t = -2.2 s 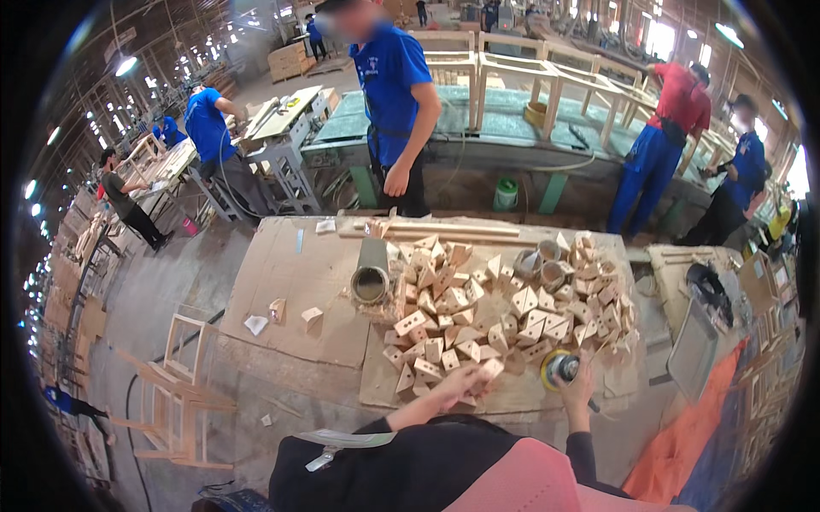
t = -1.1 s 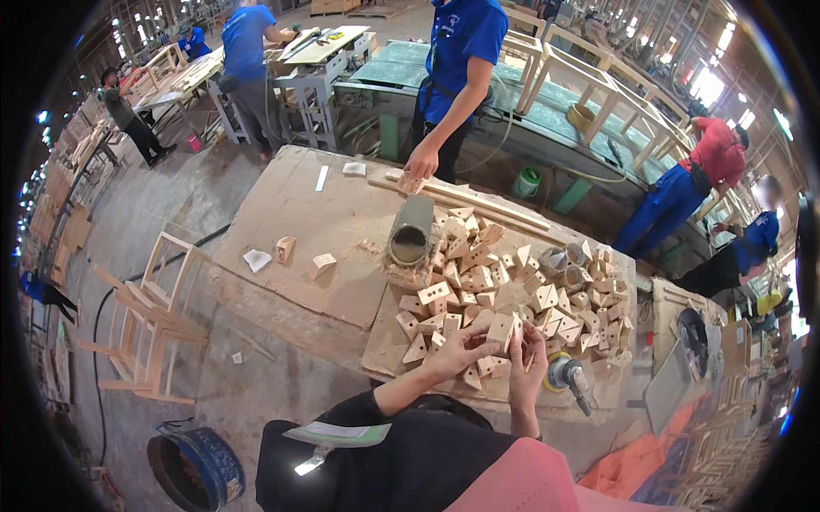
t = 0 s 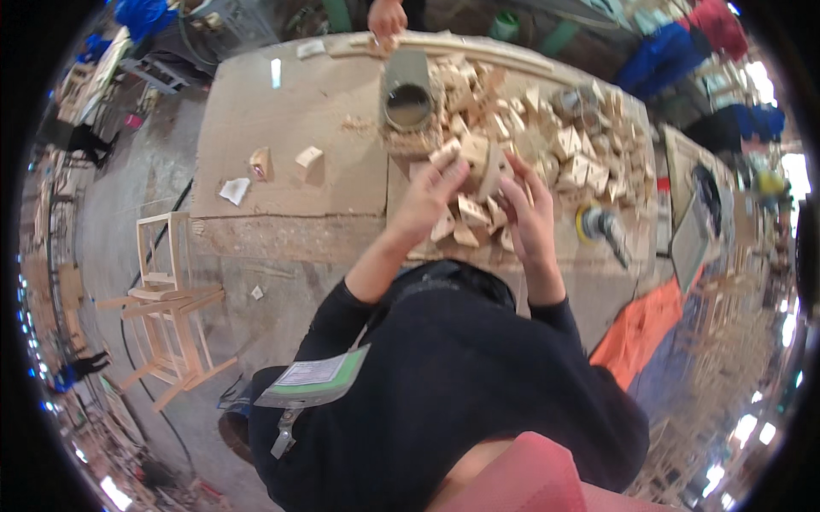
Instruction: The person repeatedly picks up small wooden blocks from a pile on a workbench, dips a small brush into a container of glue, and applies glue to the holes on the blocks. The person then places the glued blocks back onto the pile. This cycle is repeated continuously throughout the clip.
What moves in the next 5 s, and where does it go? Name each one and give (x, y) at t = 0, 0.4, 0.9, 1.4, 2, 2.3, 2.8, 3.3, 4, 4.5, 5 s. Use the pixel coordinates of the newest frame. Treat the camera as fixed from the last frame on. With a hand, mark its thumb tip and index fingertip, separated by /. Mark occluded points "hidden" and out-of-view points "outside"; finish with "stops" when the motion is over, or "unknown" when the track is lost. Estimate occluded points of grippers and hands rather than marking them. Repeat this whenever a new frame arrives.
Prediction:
thin wooden glue brush: (515, 164) (521, 203) hidden hidden hidden (468, 126) (456, 130) (464, 128) (474, 154) (486, 174) (502, 173)
pair of drilled wooden corner blocks: (470, 163) (471, 176) (465, 180) (424, 196) (378, 179) (376, 188) (361, 197) (363, 178) (382, 178) (391, 177) (406, 181)
left hand: (463, 164)/(475, 156) (449, 179)/(463, 169) (457, 203)/(462, 177) (425, 209)/(433, 183) (379, 201)/(380, 169) (375, 209)/(378, 180) (358, 208)/(364, 184) (348, 186)/(357, 168) (338, 189)/(383, 153) (379, 189)/(397, 160) (351, 172)/(419, 153)
right hand: (506, 181)/(507, 156) (490, 198)/(504, 163) (480, 212)/(489, 169) (472, 180)/(459, 151) (486, 138)/(486, 125) (458, 125)/(460, 124) (469, 127)/(463, 128) (477, 126)/(471, 127) (492, 150)/(494, 154) (508, 170)/(515, 173) (523, 172)/(528, 173)

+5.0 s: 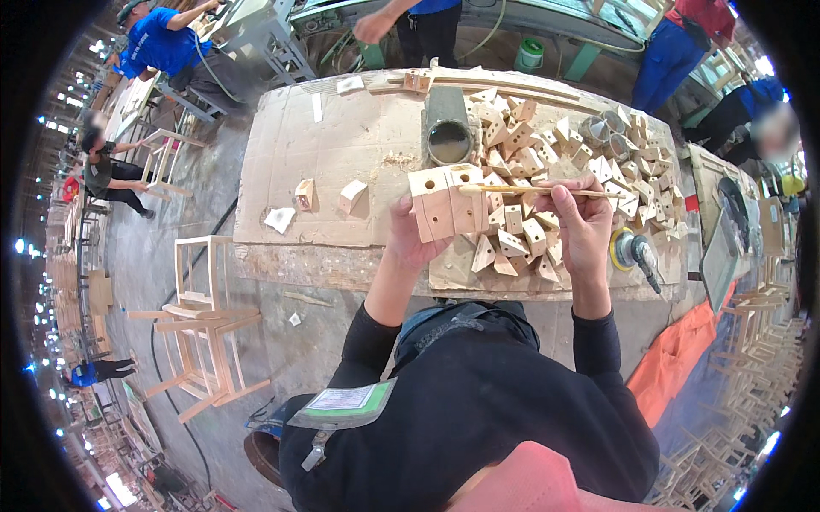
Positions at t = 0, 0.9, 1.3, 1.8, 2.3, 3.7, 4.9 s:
thin wooden glue brush: (538, 191) (561, 191) (562, 207) (567, 213) (558, 216) (494, 154) (498, 153)
pair of drilled wooden corner blocks: (448, 201) (467, 191) (477, 193) (479, 190) (466, 177) (380, 182) (409, 164)
left hand: (397, 193)/(459, 173) (417, 175)/(483, 168) (427, 178)/(491, 173) (440, 184)/(479, 168) (495, 210)/(442, 149) (396, 195)/(358, 168) (425, 187)/(381, 159)
right hand: (558, 188)/(562, 189) (582, 196)/(585, 193) (581, 211)/(588, 210) (586, 211)/(589, 213) (569, 225)/(583, 229) (485, 153)/(493, 153) (512, 150)/(505, 156)

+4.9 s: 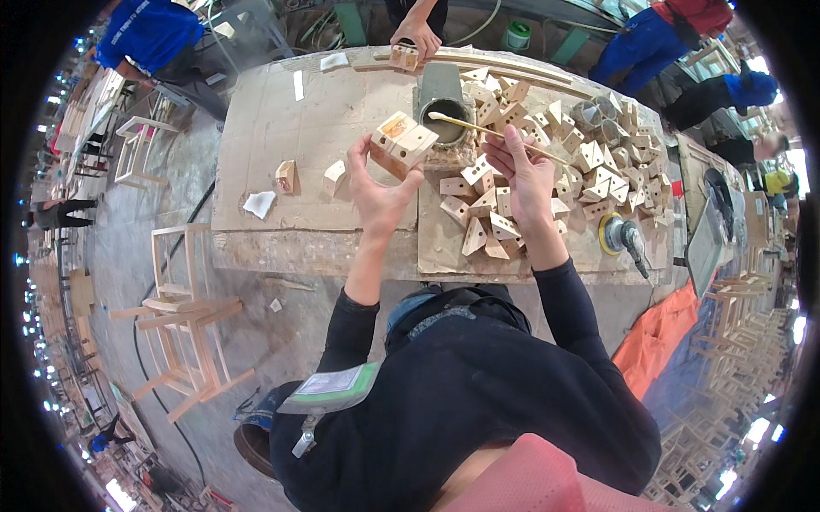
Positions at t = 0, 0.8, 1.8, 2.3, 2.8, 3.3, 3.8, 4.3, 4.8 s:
thin wooden glue brush: (497, 134) (499, 172) (510, 108) (474, 124) (493, 120) (508, 102) (533, 143) (700, 263) (695, 234)
pair of drilled wooden corner blocks: (402, 143) (406, 140) (377, 138) (398, 157) (406, 162) (369, 154) (350, 99) (405, 54) (408, 56)
left hand: (419, 168)/(372, 137) (428, 166)/(365, 131) (407, 168)/(347, 135) (414, 192)/(356, 137) (422, 198)/(363, 138) (389, 181)/(335, 145) (371, 112)/(332, 94) (420, 57)/(390, 49) (342, 147)/(325, 137)
right hand: (512, 131)/(504, 138) (511, 173)/(522, 180) (521, 113)/(525, 120) (493, 125)/(502, 124) (514, 122)/(522, 122) (505, 101)/(513, 103) (514, 138)/(519, 131) (700, 248)/(694, 239) (699, 216)/(692, 209)

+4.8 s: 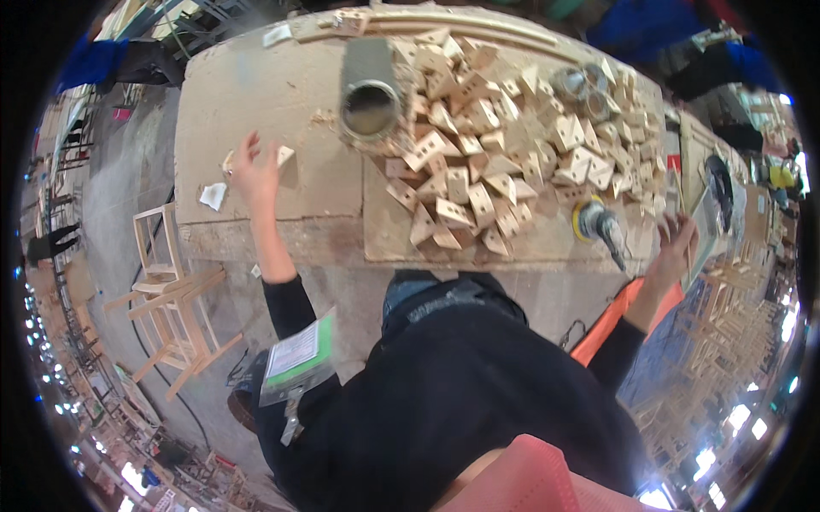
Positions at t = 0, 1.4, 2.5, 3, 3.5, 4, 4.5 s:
thin wooden glue brush: (683, 243) hidden hidden (613, 252) (623, 237) (631, 223) (619, 224)
triangular drilled wooden block: hidden hidden (568, 214) (546, 195) (565, 193) (570, 218) (566, 213)
triangular drilled wooden block: hidden hidden (614, 211) (621, 217) (606, 195) (606, 221) (596, 217)
left hand: (276, 141)/(259, 132) (497, 145)/(481, 127) (565, 204)/(569, 201) (539, 189)/(555, 176) (557, 208)/(561, 186) (571, 234)/(565, 193) (568, 230)/(566, 189)
right hand: (691, 225)/(684, 213) (609, 185)/(611, 166) (610, 237)/(626, 221) (606, 233)/(631, 215) (599, 211)/(605, 186) (598, 243)/(606, 208) (609, 228)/(604, 186)

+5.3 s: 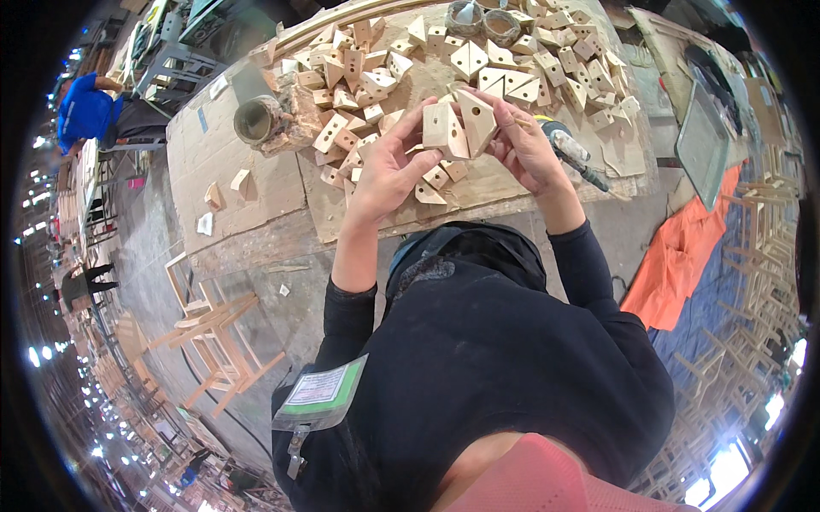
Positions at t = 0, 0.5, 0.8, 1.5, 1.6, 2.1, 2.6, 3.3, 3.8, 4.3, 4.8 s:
thin wooden glue brush: (538, 128) (551, 135) (557, 134) (565, 132) (562, 129) (564, 143) (592, 149) (444, 186) (359, 219) (320, 186) hidden
yellow-rimmed orbital sander: (562, 142) (562, 142) (562, 142) (544, 141) (542, 141) (542, 166) (568, 159) (567, 133) stops
triangular drilled wooden block: (443, 129) (478, 138) (525, 168) (508, 179) (508, 177) (506, 176) (511, 178) (405, 162) (308, 152) (275, 191) (252, 191)
triangular drilled wooden block: (477, 122) (503, 133) (540, 159) (516, 173) (516, 171) (517, 171) (519, 172) (406, 179) (333, 156) (281, 171) (249, 174)
left hand: (441, 153)/(433, 103) (465, 151)/(461, 107) (500, 176)/(550, 140) (511, 193)/(509, 154) (512, 191)/(508, 153) (512, 192)/(513, 155) (513, 193)/(511, 154) (416, 198)/(397, 142) (321, 177)/(331, 153) (265, 203)/(282, 169) (245, 211)/(258, 169)
right hand: (502, 100)/(468, 96) (526, 108)/(488, 103) (544, 124)/(518, 127) (536, 149)/(550, 115) (536, 149)/(548, 116) (539, 166)/(549, 139) (562, 163)/(580, 135) (421, 162)/(422, 141) (339, 181)/(348, 169) (294, 192)/(303, 185) (284, 140)/(274, 129)

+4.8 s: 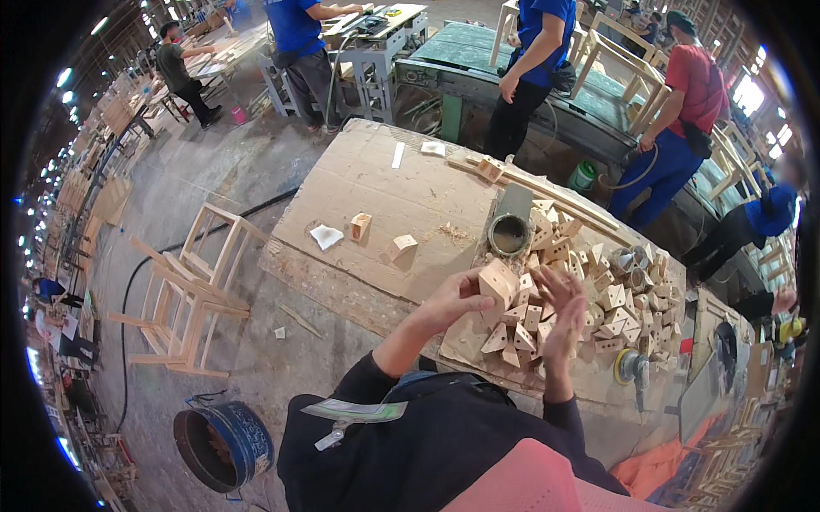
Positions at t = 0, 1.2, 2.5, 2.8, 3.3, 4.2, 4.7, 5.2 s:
thin wooden glue brush: hidden (542, 250) (548, 266) (547, 277) (559, 282) (566, 294) (558, 299) (538, 329)
triangular drilled wooden block: (495, 289) (449, 276) (455, 269) (460, 267) (463, 282) (483, 273) (499, 280) (503, 273)
triangular drilled wooden block: (506, 278) (458, 263) (486, 274) (491, 269) (495, 283) (504, 260) (500, 252) (491, 247)
left hand: (490, 302)/(501, 276) (455, 281)/(452, 259) (432, 255)/(476, 253) (439, 254)/(481, 247) (435, 253)/(490, 255) (481, 289)/(485, 251) (507, 303)/(489, 236) (510, 293)/(480, 233)
right hand: (582, 295)/(558, 272) (534, 246)/(533, 249) (560, 266)/(559, 270) (559, 275)/(561, 280) (572, 279)/(573, 285) (584, 290)/(583, 297) (570, 306)/(577, 307) (537, 336)/(550, 336)

